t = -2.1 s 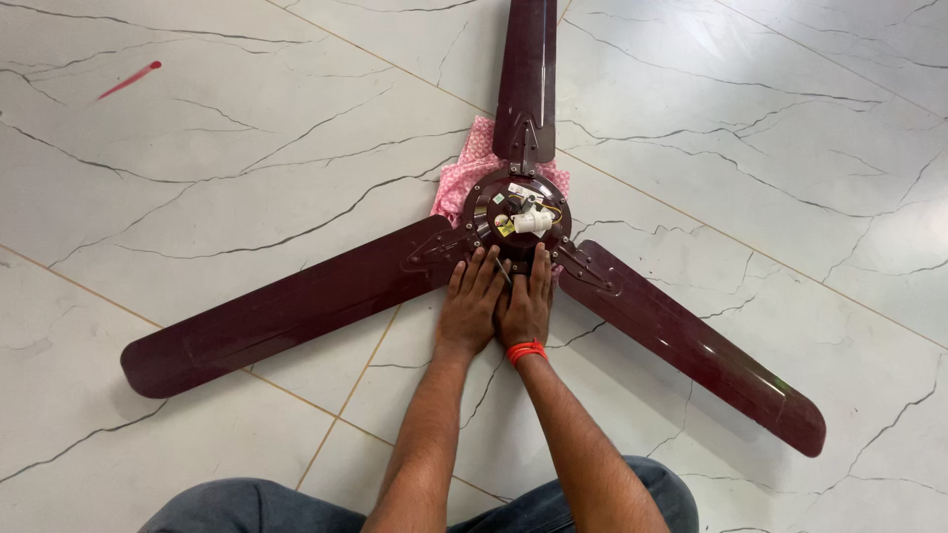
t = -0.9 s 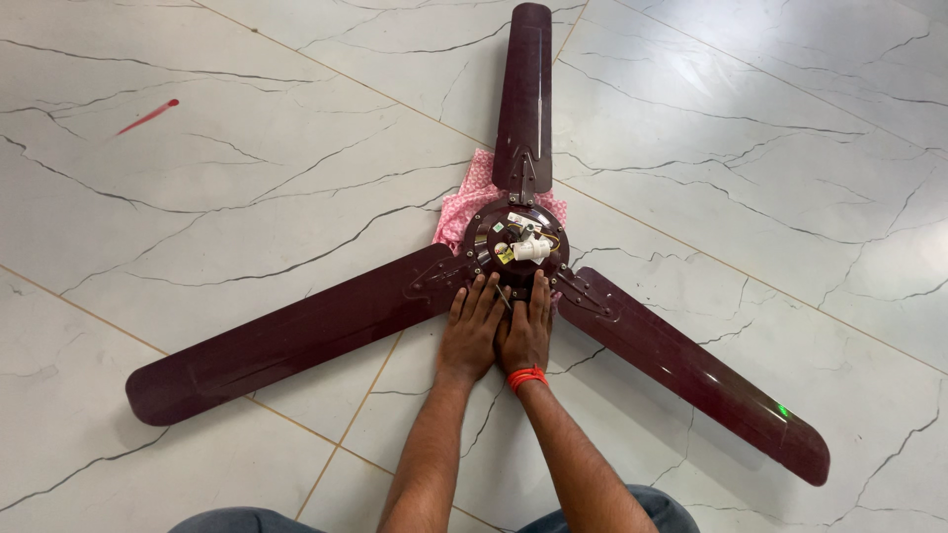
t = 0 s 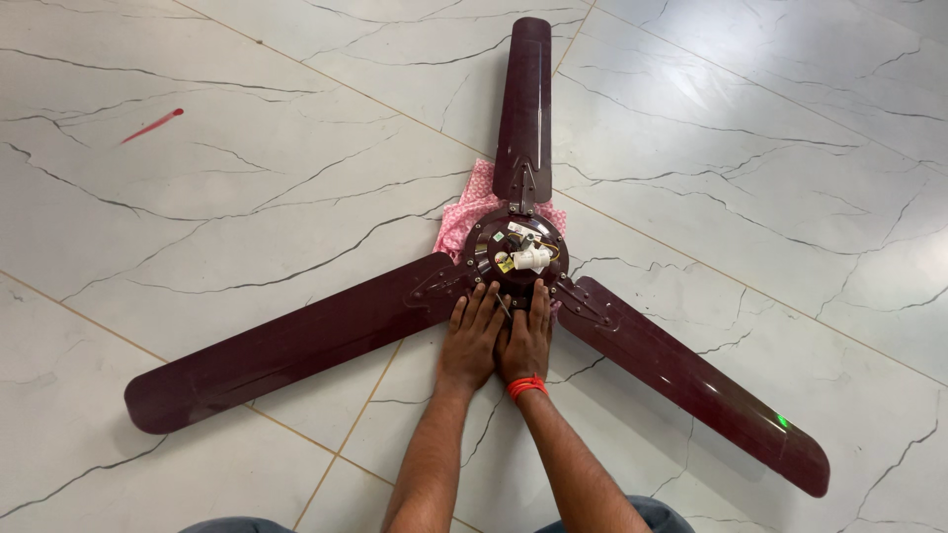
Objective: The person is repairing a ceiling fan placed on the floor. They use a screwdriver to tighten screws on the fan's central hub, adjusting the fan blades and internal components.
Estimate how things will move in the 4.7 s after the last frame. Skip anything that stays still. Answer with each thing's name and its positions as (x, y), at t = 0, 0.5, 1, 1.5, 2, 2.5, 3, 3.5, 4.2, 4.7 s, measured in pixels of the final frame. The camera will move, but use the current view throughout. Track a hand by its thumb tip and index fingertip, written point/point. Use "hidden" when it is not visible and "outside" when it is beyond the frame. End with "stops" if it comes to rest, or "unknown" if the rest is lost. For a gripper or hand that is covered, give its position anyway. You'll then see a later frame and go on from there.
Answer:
screwdriver with red cap: (508, 314) (505, 311) (497, 312) (522, 325) (575, 298) (583, 295) (589, 285) (580, 281) stops
left hand: (498, 328)/(506, 295) (494, 328)/(502, 294) (485, 327)/(493, 293) (483, 333)/(493, 295) (483, 338)/(494, 300) stops
right hand: (507, 315)/(514, 316) (507, 315)/(513, 312) (498, 314)/(502, 310) (514, 316)/(513, 315) (567, 291)/(573, 284) (578, 296)/(589, 283) (592, 283)/(614, 267) (575, 284)/(596, 265) (573, 279)/(589, 269) (571, 282)/(585, 268)

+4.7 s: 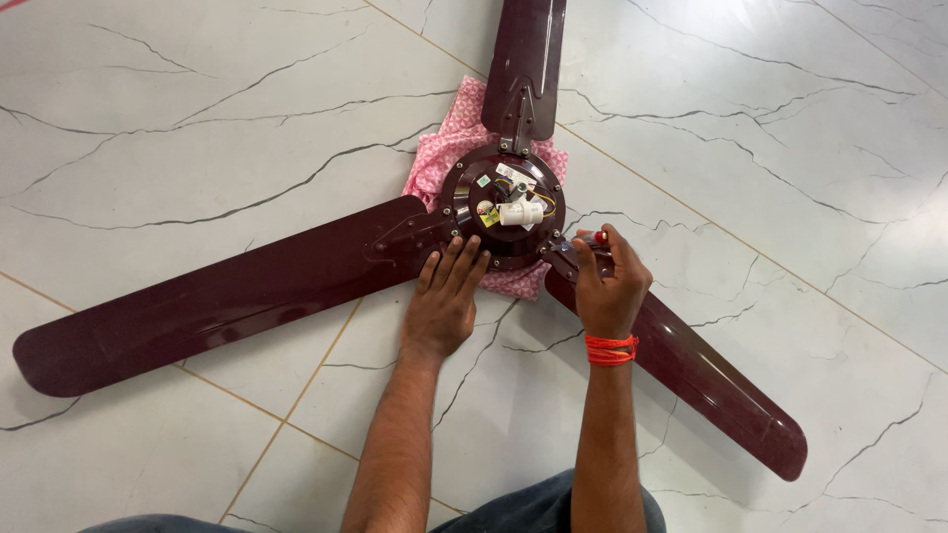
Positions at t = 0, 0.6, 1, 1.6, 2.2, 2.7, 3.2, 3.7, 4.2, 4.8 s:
right hand: (577, 240)/(595, 225) (558, 235)/(576, 239) (557, 236)/(569, 239) (557, 240)/(568, 237) (557, 230)/(573, 247) (558, 238)/(566, 241) (558, 239)/(563, 241) (557, 235)/(566, 236) (545, 230)/(567, 240) (558, 223)/(581, 256)

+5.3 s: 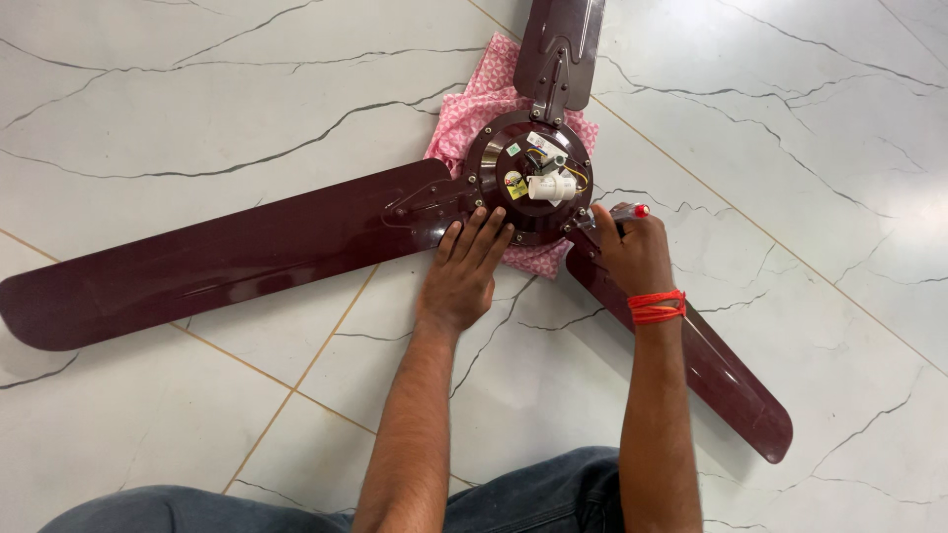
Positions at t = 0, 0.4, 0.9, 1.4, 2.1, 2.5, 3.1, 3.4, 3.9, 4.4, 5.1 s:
screwdriver with red cap: (618, 212) (615, 213) (619, 215) (611, 215) (616, 213) (621, 206) (610, 209) (624, 220) (635, 222) (631, 209) (634, 187)
right hand: (594, 207)/(614, 238) (590, 209)/(608, 227) (592, 208)/(610, 237) (587, 209)/(610, 239) (592, 213)/(610, 238) (603, 200)/(617, 238) (589, 214)/(608, 229) (604, 228)/(621, 230) (619, 210)/(621, 240) (614, 199)/(621, 227) (614, 198)/(627, 203)

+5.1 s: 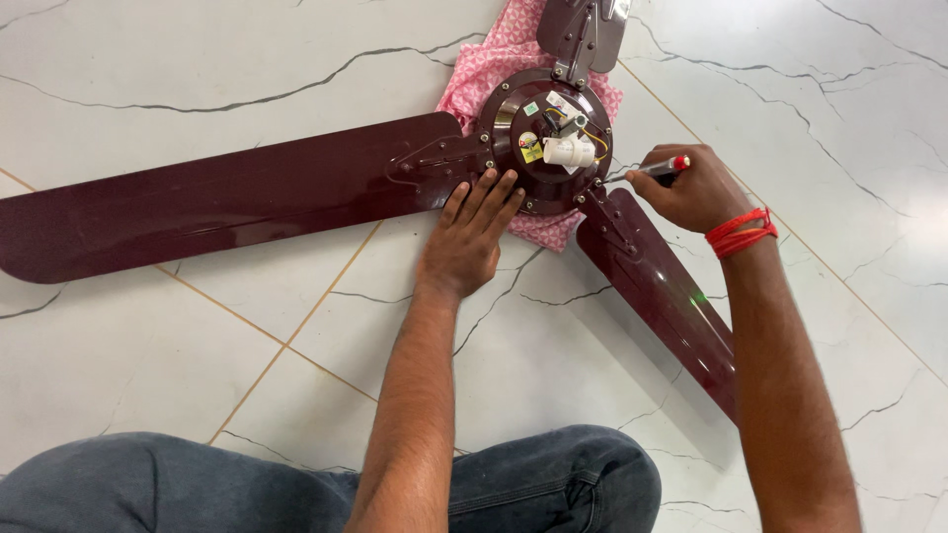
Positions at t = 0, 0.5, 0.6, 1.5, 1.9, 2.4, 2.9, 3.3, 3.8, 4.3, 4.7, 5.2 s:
screwdriver with red cap: (653, 170) (644, 164) (642, 164) (648, 164) (649, 166) (659, 163) (668, 163) (645, 187) (554, 173) (543, 171) (540, 168) (524, 157)
left hand: (484, 233)/(519, 188) (487, 231)/(521, 184) (487, 233)/(520, 185) (484, 229)/(519, 183) (485, 229)/(519, 183) (486, 231)/(521, 185) (461, 271)/(475, 208) (426, 229)/(423, 145) (383, 218)/(414, 147) (385, 215)/(413, 145) (385, 217)/(413, 144) (389, 219)/(405, 129)
right hand: (632, 180)/(643, 186) (624, 166)/(630, 176) (617, 162)/(627, 178) (638, 148)/(626, 166) (630, 162)/(642, 193) (636, 164)/(645, 184) (652, 172)/(651, 166) (659, 166)/(641, 181) (549, 167)/(543, 178) (531, 163)/(532, 178) (533, 166)/(529, 174) (526, 157)/(536, 156)

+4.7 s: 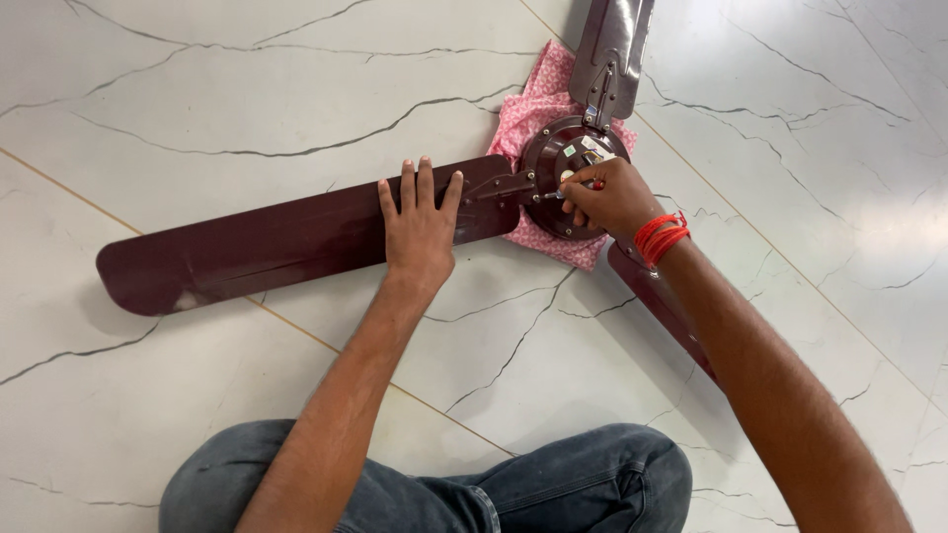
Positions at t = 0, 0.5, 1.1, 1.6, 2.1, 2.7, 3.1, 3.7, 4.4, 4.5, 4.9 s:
screwdriver with red cap: (570, 190) (554, 181) hidden hidden hidden hidden (568, 200) (562, 226) (581, 247) (576, 233) (581, 193)
left hand: (431, 239)/(455, 174) (435, 240)/(450, 162) (440, 244)/(453, 164) (447, 244)/(458, 162) (444, 245)/(452, 161) (445, 246)/(448, 156) (449, 242)/(467, 156) (454, 246)/(471, 159) (469, 238)/(475, 155) stops
right hand: (565, 188)/(559, 195) (556, 181)/(563, 179) (564, 175)/(569, 170) (561, 174)/(564, 164) (563, 178)/(568, 177) (550, 181)/(566, 184) (558, 199)/(569, 205) (567, 231)/(553, 246) (568, 242)/(593, 226) (578, 241)/(588, 248) (578, 198)/(585, 194)

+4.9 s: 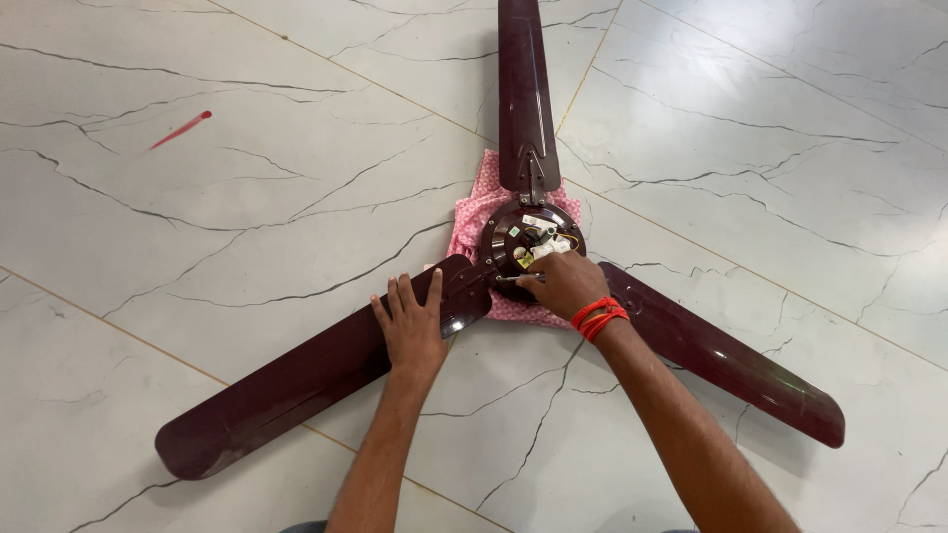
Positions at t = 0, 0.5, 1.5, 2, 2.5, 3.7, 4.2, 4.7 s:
left hand: (448, 335)/(436, 269) (448, 338)/(436, 271) (437, 331)/(455, 279) stops
right hand: (520, 281)/(531, 277) (515, 279)/(529, 272) (525, 275)/(533, 273) (517, 271)/(526, 269) (522, 277)/(529, 275) (507, 266)/(516, 270) (505, 272)/(508, 269) (515, 275)/(531, 269)

